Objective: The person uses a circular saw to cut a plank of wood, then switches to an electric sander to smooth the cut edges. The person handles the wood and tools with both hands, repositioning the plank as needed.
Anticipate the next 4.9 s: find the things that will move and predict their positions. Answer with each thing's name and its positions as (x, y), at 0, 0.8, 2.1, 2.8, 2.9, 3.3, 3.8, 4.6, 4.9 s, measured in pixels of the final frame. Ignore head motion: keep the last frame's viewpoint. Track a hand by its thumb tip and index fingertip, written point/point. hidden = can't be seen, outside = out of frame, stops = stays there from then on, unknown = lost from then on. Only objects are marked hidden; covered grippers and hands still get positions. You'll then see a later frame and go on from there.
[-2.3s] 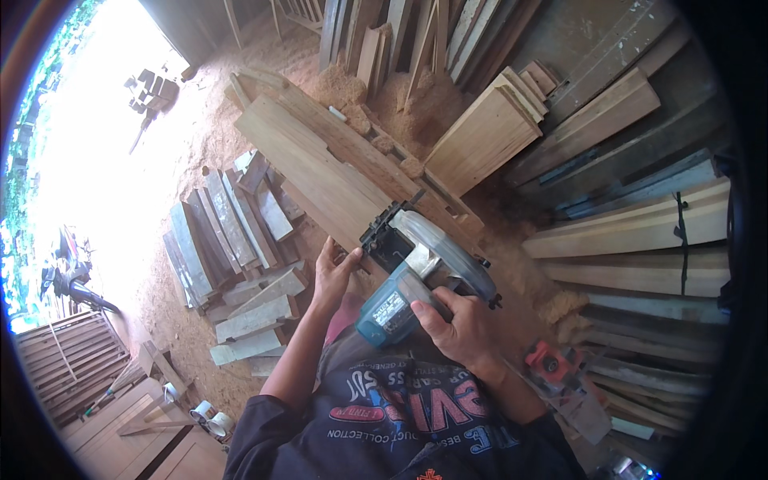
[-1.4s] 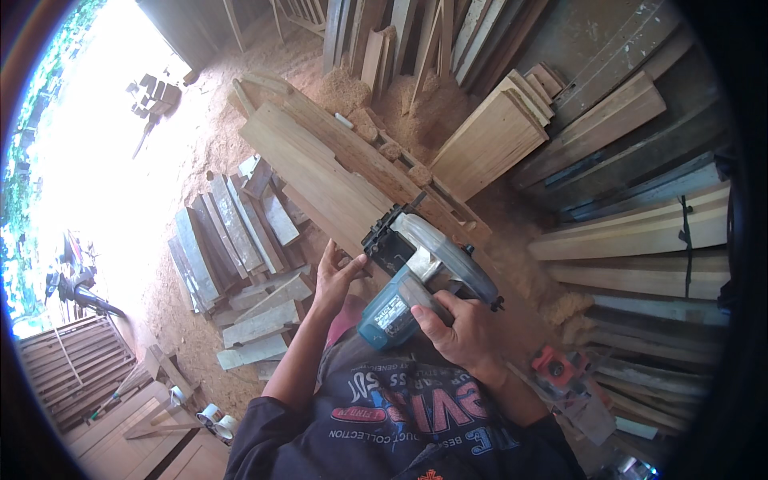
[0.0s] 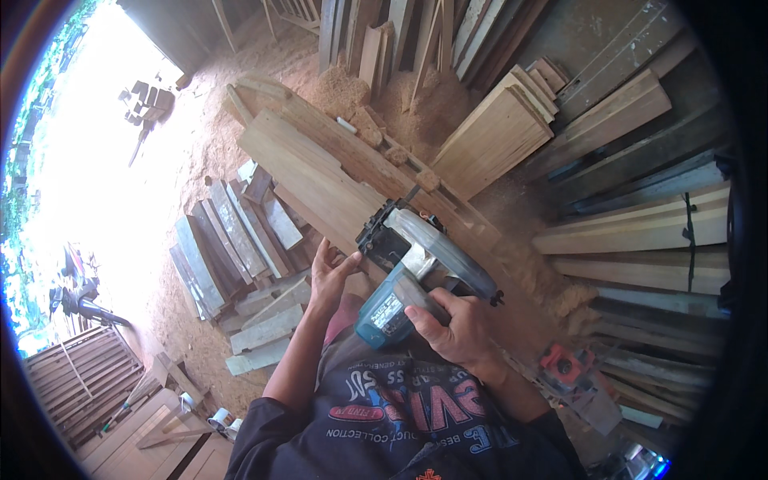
teal circular saw with wooden guide fence: (415, 269) (402, 258) (387, 247) (381, 237) (380, 235) (383, 231) (387, 223) (363, 212) (357, 212)
left hand: (359, 255)/(337, 232) (347, 244)/(335, 224) (335, 235)/(317, 211) (332, 229)/(306, 206) (332, 227)/(307, 204) (332, 222)/(310, 200) (336, 217)/(317, 200) (318, 205)/(307, 193) (314, 204)/(304, 193)
right hand: (408, 311)/(427, 314) (390, 299)/(412, 301) (371, 283)/(398, 290) (362, 269)/(389, 278) (360, 266)/(386, 275) (362, 258)/(388, 269) (367, 249)/(391, 259) (336, 235)/(366, 245) (331, 237)/(361, 243)

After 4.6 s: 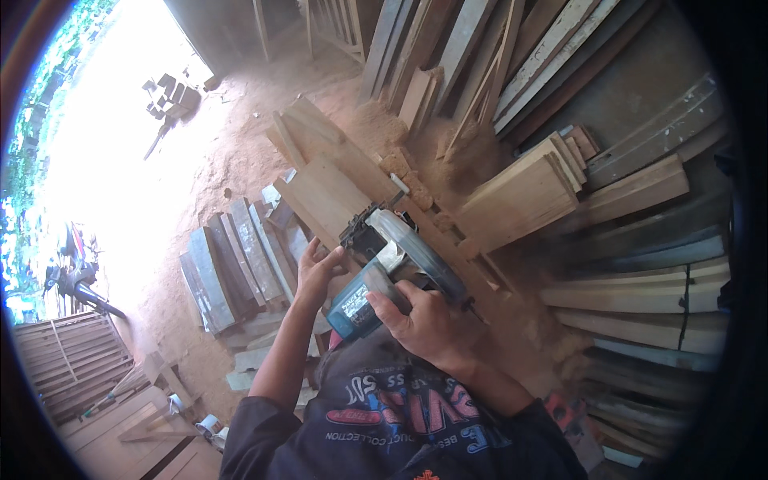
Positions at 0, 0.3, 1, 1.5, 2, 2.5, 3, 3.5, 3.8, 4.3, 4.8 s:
teal circular saw with wooden guide fence: (389, 266) (382, 264) (382, 259) (380, 256) (376, 252) (369, 248) (364, 246) (356, 241) (350, 239) (335, 238) (322, 235)
left hand: (341, 249)/(329, 233) (337, 248)/(325, 232) (337, 245)/(322, 229) (336, 242)/(320, 227) (332, 238)/(316, 223) (326, 233)/(312, 219) (321, 230)/(309, 216) (314, 227)/(305, 213) (310, 224)/(314, 223) (291, 220)/(298, 227) (275, 223)/(286, 225)
right hand: (372, 297)/(394, 304) (366, 297)/(388, 300) (362, 293)/(386, 299) (359, 288)/(383, 294) (352, 281)/(379, 288) (343, 276)/(372, 283) (337, 272)/(365, 276) (329, 270)/(359, 271) (323, 269)/(354, 269) (302, 268)/(335, 278) (281, 269)/(319, 263)

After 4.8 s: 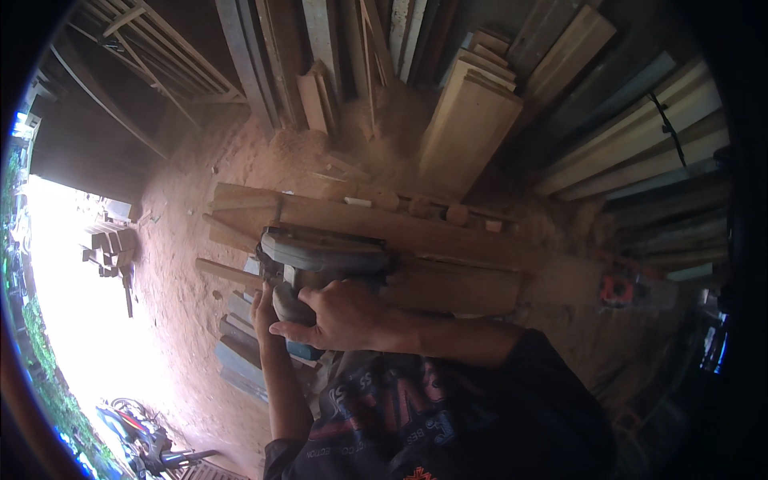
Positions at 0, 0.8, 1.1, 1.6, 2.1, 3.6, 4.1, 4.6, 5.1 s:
teal circular saw with wooden guide fence: (302, 272) (296, 276) (294, 277) (285, 278) (270, 274) (579, 246) (604, 254) (590, 266) (574, 296)
wide plank with one pale and one grey face: (426, 288) (426, 288) (426, 288) (426, 288) (426, 288) (440, 306) (437, 248) (367, 261) (377, 271)
left hand: (263, 286)/(274, 281) (254, 292)/(268, 284) (248, 293)/(265, 283) (236, 296)/(261, 285) (220, 302)/(247, 288) (411, 314)/(417, 257) (412, 249)/(357, 223) (350, 300)/(336, 300) (373, 290)/(375, 286)
right hand: (278, 335)/(312, 301) (273, 336)/(308, 311) (272, 336)/(306, 311) (263, 336)/(297, 311) (244, 334)/(278, 307) (584, 265)/(586, 254) (609, 270)/(610, 261) (599, 280)/(601, 270) (586, 309)/(589, 298)

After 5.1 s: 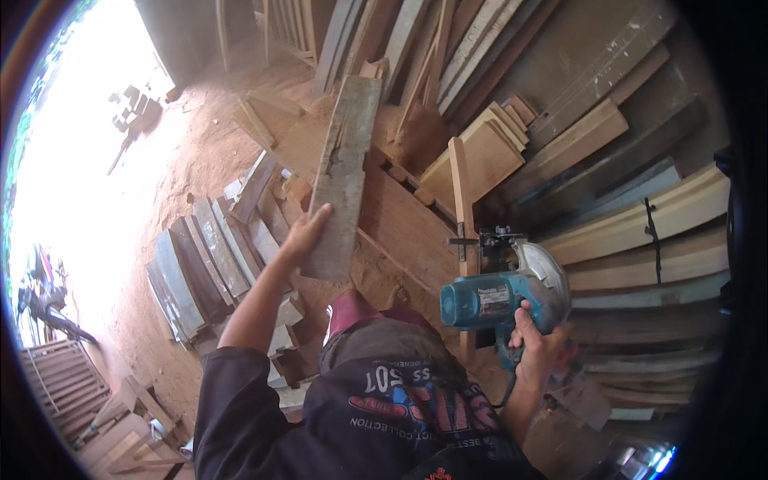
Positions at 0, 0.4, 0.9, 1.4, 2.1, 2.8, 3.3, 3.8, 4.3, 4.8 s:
teal circular saw with wooden guide fence: (510, 292) (517, 292) (536, 295) (529, 299) (487, 286) (482, 284) (478, 280) (475, 275) (471, 272) (467, 268)
wide plank with one pale and one grey face: (341, 178) (359, 227) (356, 199) stops
left hand: (328, 208)/(331, 219) (369, 266)/(371, 269) (370, 224)/(361, 234) (376, 217)/(367, 227) (425, 279)/(406, 256) (424, 277)/(393, 254) (418, 273)/(391, 250) (417, 270)/(387, 248) (412, 268)/(383, 246) (408, 264)/(380, 242)
right hand: (520, 309)/(526, 304) (527, 309)/(532, 301) (542, 311)/(546, 303) (535, 325)/(537, 312) (498, 321)/(499, 306) (502, 301)/(506, 312) (496, 297)/(499, 307) (492, 293)/(492, 303) (488, 291)/(491, 300) (482, 288)/(486, 296)

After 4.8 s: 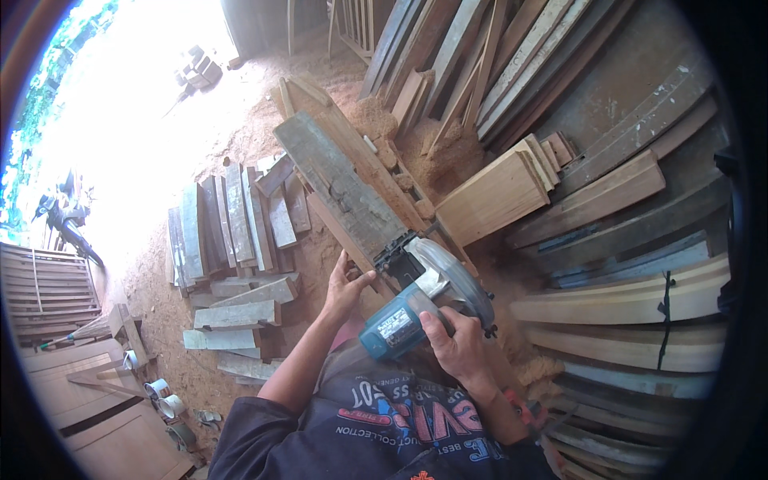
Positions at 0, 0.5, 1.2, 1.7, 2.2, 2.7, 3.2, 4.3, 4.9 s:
teal circular saw with wooden guide fence: (426, 293) (421, 288) (418, 283) (414, 278) (411, 273) (406, 268) (401, 262) (392, 249) (386, 243)
left hand: (374, 273)/(357, 245) (370, 269)/(354, 242) (365, 264)/(351, 237) (361, 261)/(348, 234) (358, 257)/(344, 231) (355, 253)/(341, 227) (353, 247)/(338, 219) (344, 238)/(330, 214) (339, 231)/(320, 211)
right hand: (422, 315)/(431, 326) (417, 309)/(426, 321) (410, 301)/(419, 314) (405, 294)/(416, 308) (399, 289)/(412, 304) (394, 281)/(407, 296) (387, 274)/(401, 290) (374, 260)/(394, 279) (367, 248)/(385, 267)

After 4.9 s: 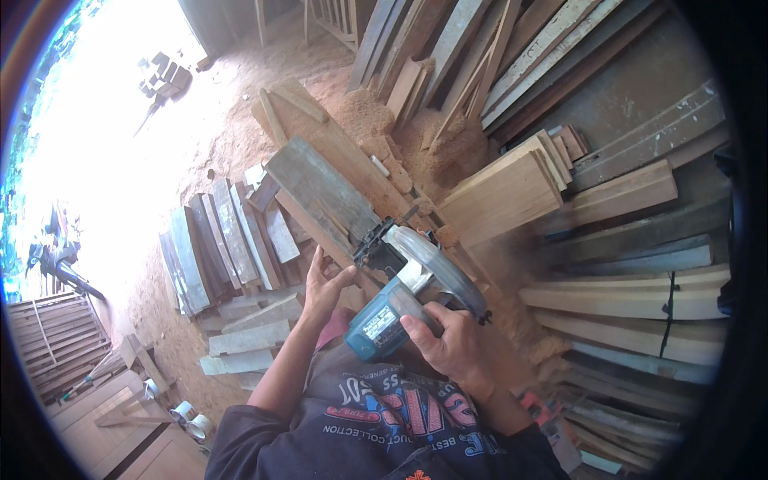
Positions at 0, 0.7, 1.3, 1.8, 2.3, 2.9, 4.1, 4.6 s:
teal circular saw with wooden guide fence: (412, 287) (404, 277) (399, 268) (382, 249) (368, 246) (357, 245) (348, 232) (343, 227)
left hand: (354, 269)/(327, 243) (347, 261)/(317, 233) (342, 253)/(313, 226) (330, 239)/(303, 214) (319, 234)/(297, 210) (312, 232)/(295, 208) (305, 223)/(286, 200) (301, 219)/(281, 198)
right hand: (404, 319)/(420, 326) (394, 307)/(412, 315) (388, 294)/(405, 303) (367, 273)/(386, 284) (347, 269)/(371, 281) (334, 269)/(360, 278) (324, 256)/(349, 264) (316, 249)/(341, 258)

